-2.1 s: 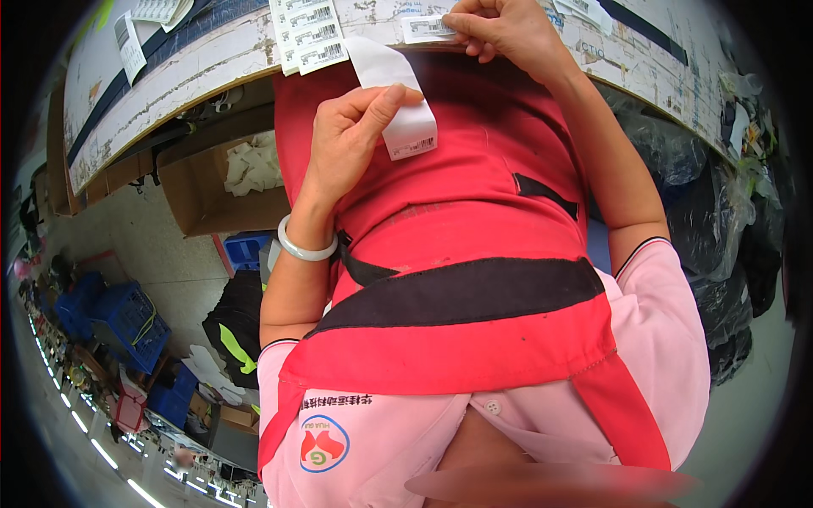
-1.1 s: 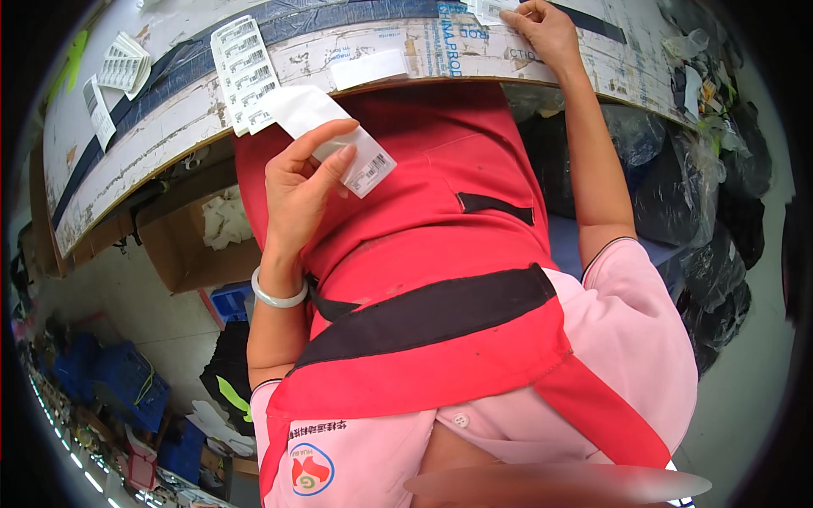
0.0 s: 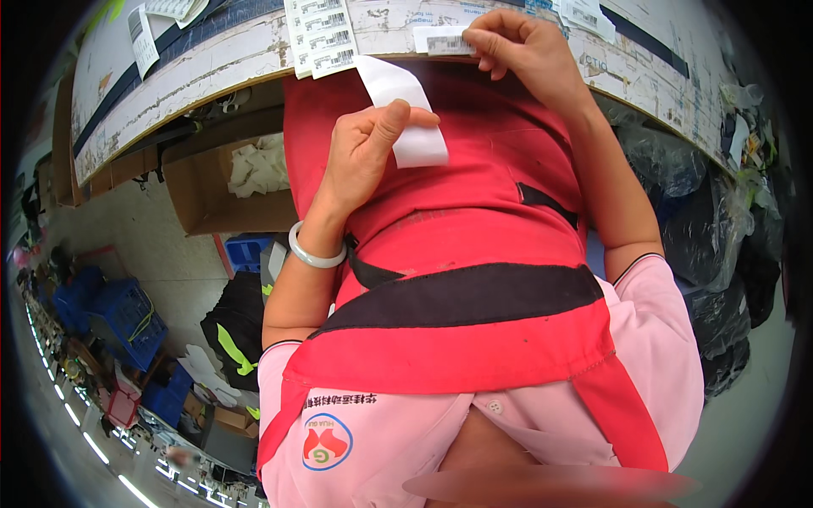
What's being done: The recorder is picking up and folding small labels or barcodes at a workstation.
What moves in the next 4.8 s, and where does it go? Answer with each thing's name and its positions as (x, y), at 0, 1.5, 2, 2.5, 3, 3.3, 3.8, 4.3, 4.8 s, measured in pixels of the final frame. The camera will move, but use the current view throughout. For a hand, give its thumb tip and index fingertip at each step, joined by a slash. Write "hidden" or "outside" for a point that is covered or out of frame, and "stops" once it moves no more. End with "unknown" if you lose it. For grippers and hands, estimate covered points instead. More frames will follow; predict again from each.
white label backing strip: (404, 108) (413, 111) (359, 143) (259, 167) hidden hidden hidden hidden hidden
strip of six barcode labels: (325, 30) (325, 30) (325, 30) (325, 30) (323, 24) (308, 28) (306, 34) (289, 51) (349, 154)
small barcode label: (450, 44) (451, 35) (573, 12) hidden hidden hidden hidden hidden hidden
left hand: (407, 107)/(432, 125) (428, 119)/(441, 126) (367, 164)/(379, 145) (266, 174)/(249, 171) (282, 114)/(286, 103) (292, 87)/(305, 80) (279, 70)/(284, 60) (262, 89)/(315, 93) (363, 113)/(374, 109)
right hand: (468, 40)/(462, 33) (481, 17)/(480, 30) (590, 21)/(605, 17) (353, 71)/(335, 34) (347, 51)/(345, 49) (325, 60)/(323, 57) (320, 74)/(307, 50) (319, 95)/(326, 88) (382, 85)/(380, 87)

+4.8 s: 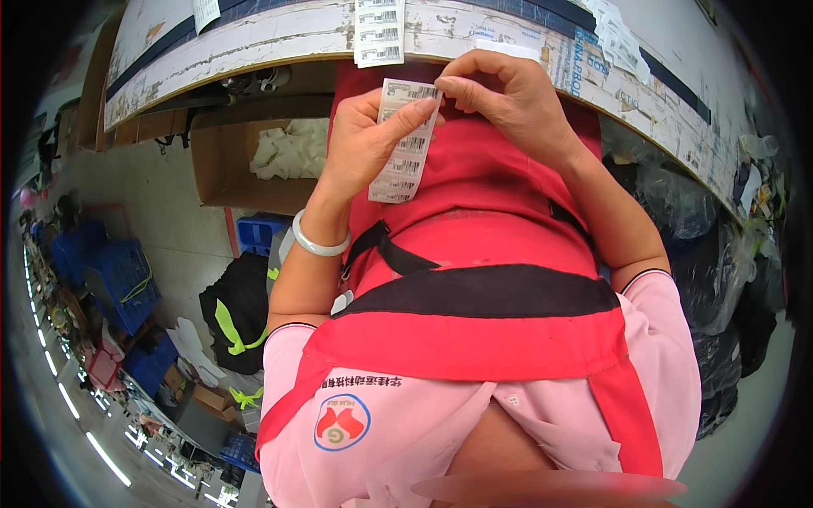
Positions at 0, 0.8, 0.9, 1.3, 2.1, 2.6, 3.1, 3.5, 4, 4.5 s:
strip of six barcode labels: (406, 140) (420, 150) (418, 149) (435, 136) (447, 125) (449, 128) (449, 128) (446, 130) (449, 127) (454, 124)
small barcode label: (410, 91) (431, 113) (426, 110) (449, 89) (502, 54) (501, 56) (498, 53) (541, 47) (617, 53) hidden
left hand: (425, 105)/(434, 105) (448, 125)/(445, 115) (443, 123)/(440, 112) (467, 106)/(463, 102) (446, 93)/(453, 92) (448, 95)/(454, 94) (448, 93)/(455, 96) (444, 95)/(451, 98) (446, 92)/(455, 93) (459, 98)/(462, 94)
right hand: (449, 83)/(444, 86) (448, 125)/(435, 133) (456, 116)/(445, 122) (484, 94)/(475, 98) (522, 48)/(521, 54) (518, 49)/(518, 55) (519, 47)/(519, 56) (565, 49)/(560, 53) (645, 63)/(651, 68) (490, 92)/(486, 96)

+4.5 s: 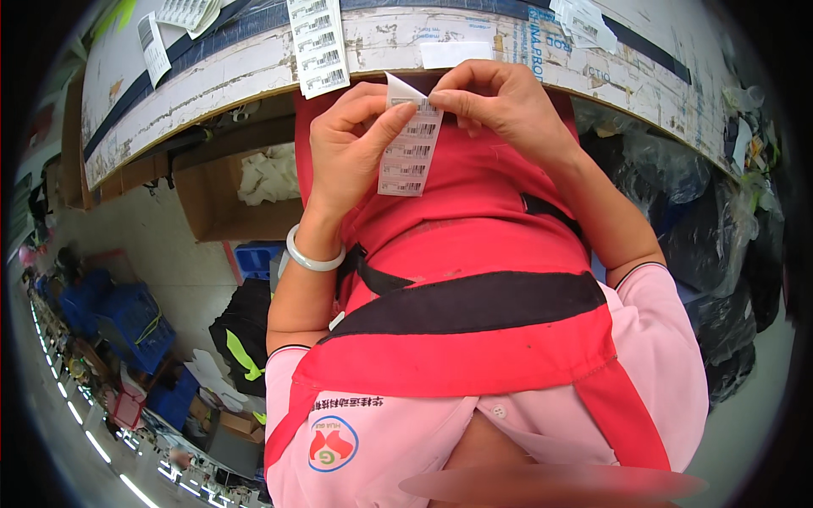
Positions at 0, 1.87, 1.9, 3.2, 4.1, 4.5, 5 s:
small barcode label: (417, 107) (446, 54) (446, 53) hidden hidden hidden hidden
small barcode label: (414, 130) (401, 136) (402, 135) (404, 127) (457, 51) (450, 51) (447, 52)
small barcode label: (405, 169) (398, 185) (399, 184) (405, 171) (425, 160) (410, 166) (408, 166)
left hand: (408, 112)/(412, 107) (391, 85)/(405, 103) (391, 85)/(405, 103) (381, 84)/(393, 59) (399, 91)/(418, 101) stops
right hand: (440, 100)/(438, 103) (464, 41)/(467, 50) (463, 41)/(466, 50) (421, 136)/(428, 142) (481, 37)/(481, 45) (472, 40)/(474, 47) (469, 41)/(472, 50)

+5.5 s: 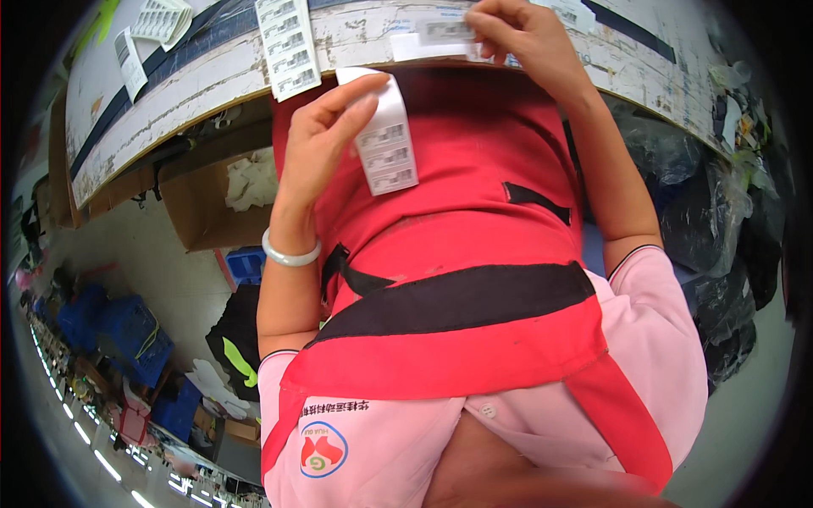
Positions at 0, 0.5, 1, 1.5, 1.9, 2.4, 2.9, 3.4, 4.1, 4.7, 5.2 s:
strip of six barcode labels: (382, 132) (383, 131) (387, 119) (380, 130) (384, 130) (387, 133) (390, 131) (382, 104) (372, 95) (372, 98) (376, 109)
small barcode label: (445, 30) (562, 10) hidden hidden hidden hidden hidden hidden hidden hidden hidden
small barcode label: (382, 136) (382, 131) (378, 105) (430, 38) (422, 42) (418, 44) (417, 42) (554, 6) hidden hidden hidden
small barcode label: (389, 159) (395, 156) (397, 123) (387, 159) (391, 154) (394, 156) (396, 154) (393, 135) (387, 105) (417, 58) (417, 43)
left hand: (370, 100)/(383, 85) (367, 104)/(380, 89) (386, 117)/(392, 103) (361, 89)/(386, 104) (374, 93)/(387, 98) (379, 96)/(393, 100) (382, 94)/(395, 98) (384, 116)/(393, 98) (393, 117)/(396, 100) (378, 101)/(398, 113) (379, 99)/(392, 107)
right hand: (475, 16)/(473, 26) (561, 6)/(580, 4) (409, 98)/(408, 99) (454, 31)/(456, 35) (445, 31)/(448, 37) (441, 33)/(445, 39) (438, 33)/(440, 40) (569, 11)/(573, 18) (416, 112)/(417, 115) (443, 52)/(436, 53) (442, 31)/(444, 37)

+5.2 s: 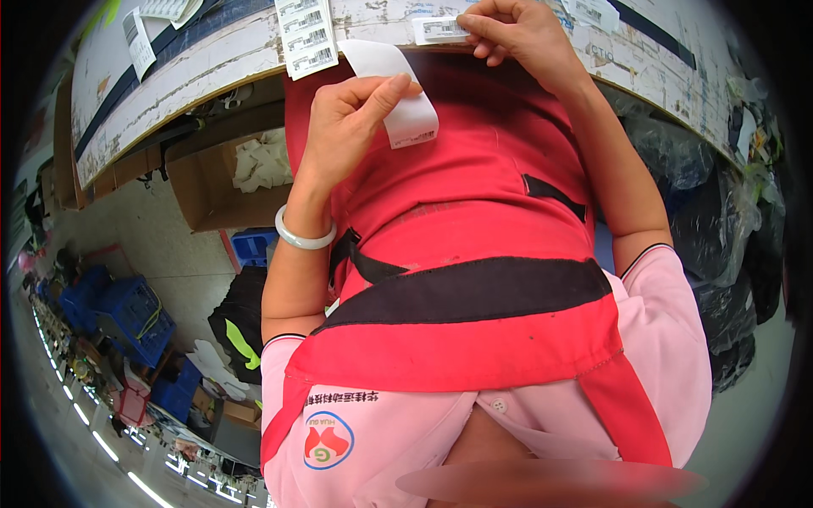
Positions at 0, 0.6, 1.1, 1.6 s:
small barcode label: (442, 28) (440, 28) (516, 3) hidden
left hand: (402, 81)/(414, 91) (407, 84)/(416, 92) (405, 97)/(412, 88) (411, 103)/(419, 88)
right hand: (468, 17)/(470, 24) (463, 19)/(464, 26) outside/(547, 9) (504, 54)/(496, 49)

